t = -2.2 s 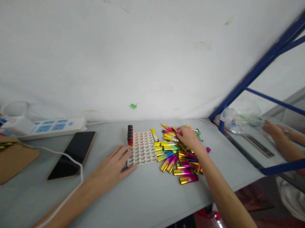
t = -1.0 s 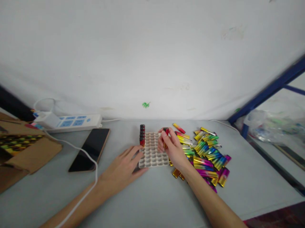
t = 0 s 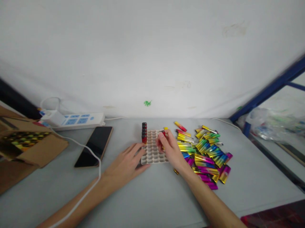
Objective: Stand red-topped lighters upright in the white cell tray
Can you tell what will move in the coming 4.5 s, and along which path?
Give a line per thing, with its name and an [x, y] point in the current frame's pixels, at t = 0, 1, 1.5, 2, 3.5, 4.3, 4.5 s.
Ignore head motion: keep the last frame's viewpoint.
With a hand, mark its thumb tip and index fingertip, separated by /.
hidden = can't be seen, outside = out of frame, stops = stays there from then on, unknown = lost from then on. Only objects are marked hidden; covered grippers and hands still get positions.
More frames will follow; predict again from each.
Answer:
red and gold lighter: [163, 139] [144, 142] stops
red and gold lighter: [181, 126] [181, 126] [179, 126] [178, 119] hidden [146, 144] [145, 144]
left hand: [147, 163]/[148, 153] [143, 164]/[145, 159] [142, 161]/[143, 159] [142, 162]/[143, 159] [145, 163]/[144, 159] [146, 163]/[144, 165] [146, 163]/[144, 165]
right hand: [158, 133]/[158, 140] [143, 144]/[145, 144] [179, 124]/[180, 126] [176, 119]/[178, 120] unknown

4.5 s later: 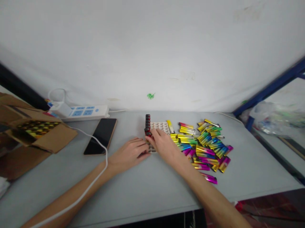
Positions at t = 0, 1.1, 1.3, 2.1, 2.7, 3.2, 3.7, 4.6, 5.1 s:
red and gold lighter: [186, 125] [185, 114] [170, 124] [162, 133] [155, 138] [147, 137] [147, 140] stops
left hand: [149, 152]/[148, 154] [149, 151]/[145, 155] [149, 151]/[145, 155] [150, 153]/[145, 156] [141, 141]/[137, 149] [142, 138]/[137, 147] [138, 135]/[132, 147] [138, 136]/[135, 142] [135, 136]/[136, 142]
right hand: [145, 138]/[148, 138] [182, 116]/[179, 115] [165, 124]/[165, 129] [154, 134]/[156, 138] [151, 140]/[150, 141] [144, 142]/[149, 140] [185, 118]/[184, 125] [212, 121]/[210, 122] [220, 125]/[215, 123]

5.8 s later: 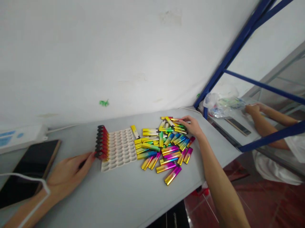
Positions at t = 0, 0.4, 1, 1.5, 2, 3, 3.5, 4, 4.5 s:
red and gold lighter: [176, 121] [179, 129] [125, 152] [113, 156] [113, 159] [102, 164] stops
red and gold lighter: [167, 118] [167, 118] [167, 118] [167, 118] [167, 118] [167, 117] [168, 110] [123, 146] [122, 146]
left hand: [93, 155]/[98, 158] [97, 154]/[96, 167] [97, 154]/[91, 170] [97, 155]/[93, 169] [98, 155]/[96, 168] [97, 155]/[96, 166] [97, 155]/[97, 166] [98, 155]/[95, 168] [98, 157]/[95, 169]
right hand: [178, 120]/[182, 121] [179, 119]/[179, 118] [114, 151]/[124, 162] [105, 161]/[109, 162] [106, 163]/[108, 165] [168, 118]/[167, 118] [167, 112]/[169, 112] [117, 130]/[124, 140] [109, 145]/[123, 154]

